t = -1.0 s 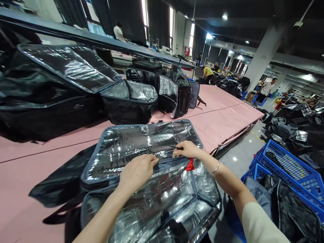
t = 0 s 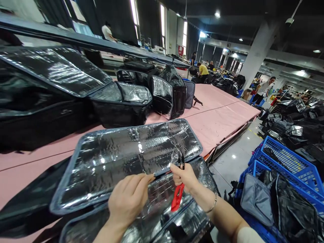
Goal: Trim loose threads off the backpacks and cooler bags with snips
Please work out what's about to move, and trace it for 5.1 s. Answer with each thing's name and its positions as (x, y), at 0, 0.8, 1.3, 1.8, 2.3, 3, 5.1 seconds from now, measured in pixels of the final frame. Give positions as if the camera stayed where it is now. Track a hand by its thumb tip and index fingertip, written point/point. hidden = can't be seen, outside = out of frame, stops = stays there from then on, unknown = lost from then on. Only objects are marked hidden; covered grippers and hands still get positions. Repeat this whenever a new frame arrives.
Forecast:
black cooler backpack with foil lining: (137, 189) (139, 195) (139, 195) (139, 195) (139, 195) (139, 195) (140, 202)
black thread snips with red strap: (181, 164) (183, 168) (180, 178) (181, 179) (172, 183) (151, 191) (156, 169)
left hand: (148, 176)/(152, 177) (155, 178)/(159, 183) (157, 178)/(157, 187) (157, 178)/(159, 185) (157, 179)/(159, 189) (158, 185)/(156, 194) (160, 183)/(158, 185)
right hand: (169, 168)/(178, 174) (172, 170)/(169, 178) (179, 182)/(177, 180) (176, 181)/(178, 181) (169, 187)/(170, 184) (149, 195)/(148, 193) (130, 189)/(125, 187)

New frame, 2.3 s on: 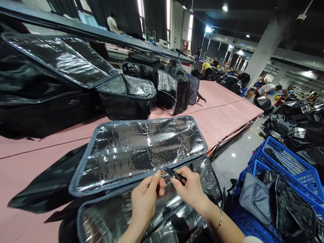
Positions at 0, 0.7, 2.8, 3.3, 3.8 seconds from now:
black cooler backpack with foil lining: (146, 186) (146, 186) (146, 193) stops
black thread snips with red strap: (176, 176) (156, 183) (162, 162) stops
left hand: (162, 172)/(163, 182) (163, 178)/(161, 186) (164, 176)/(162, 178) (161, 171)/(158, 177) (162, 169)/(159, 177)
right hand: (173, 180)/(174, 178) (155, 187)/(154, 185) (137, 180)/(132, 178) stops

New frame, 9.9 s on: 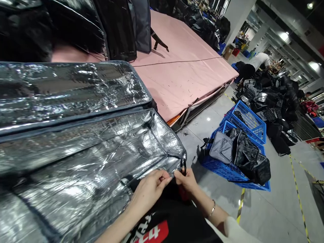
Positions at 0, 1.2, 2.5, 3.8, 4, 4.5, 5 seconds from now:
black cooler backpack with foil lining: (86, 152) (81, 153) (93, 150) (86, 150) (84, 151) (68, 160) (38, 166)
black thread snips with red strap: (183, 167) (179, 178) (176, 157) (176, 171) (172, 173) (172, 164) (172, 160)
left hand: (169, 177)/(166, 182) (159, 170)/(154, 180) (161, 174)/(165, 172) (150, 163)/(147, 168) (151, 164)/(146, 168) (85, 172)/(69, 176) unknown
right hand: (175, 172)/(180, 179) (174, 181)/(178, 178) (171, 158)/(174, 163) (170, 175)/(172, 169) (167, 178)/(168, 173) (168, 169)/(171, 162) (166, 162)/(171, 163)

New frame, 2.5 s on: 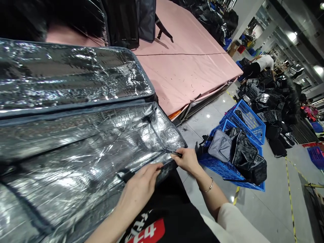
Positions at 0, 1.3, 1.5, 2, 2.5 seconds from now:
black cooler backpack with foil lining: (89, 142) (82, 142) (79, 143) (61, 152) (27, 157)
black thread snips with red strap: (176, 154) (176, 169) (171, 171) (172, 162) (172, 157)
left hand: (161, 172)/(164, 169) (150, 160)/(146, 164) (151, 161)/(145, 164) (79, 167)/(62, 170) unknown
right hand: (171, 155)/(174, 160) (170, 173)/(172, 166) (166, 175)/(167, 170) (168, 167)/(171, 159) (166, 159)/(170, 160)

